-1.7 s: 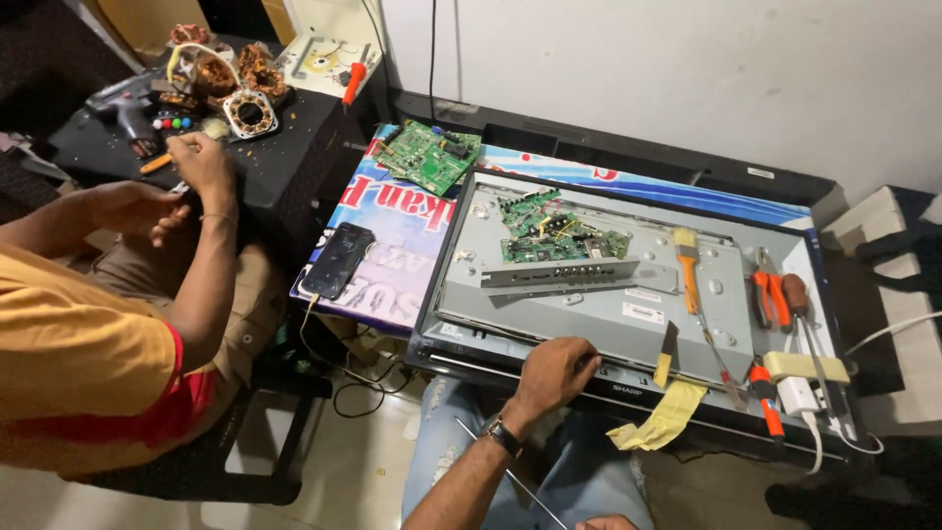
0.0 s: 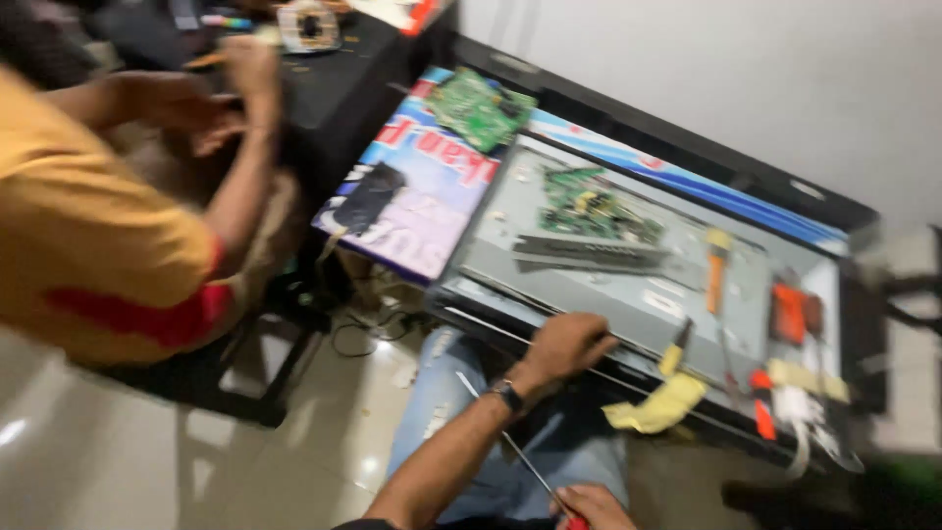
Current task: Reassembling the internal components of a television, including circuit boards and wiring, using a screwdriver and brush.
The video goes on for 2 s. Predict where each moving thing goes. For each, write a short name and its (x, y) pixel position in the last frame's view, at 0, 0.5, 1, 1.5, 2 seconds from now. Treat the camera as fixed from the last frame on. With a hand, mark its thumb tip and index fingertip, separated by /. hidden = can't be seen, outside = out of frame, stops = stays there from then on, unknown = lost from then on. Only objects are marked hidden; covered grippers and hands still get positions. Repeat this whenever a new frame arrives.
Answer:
long screwdriver with red and black handle: (542, 483) (559, 490) (548, 506) (555, 498) (550, 485)
left hand: (607, 344)/(593, 339) (612, 338)/(611, 329) (590, 334)/(597, 321) (560, 268)/(569, 254) (539, 254)/(544, 251)

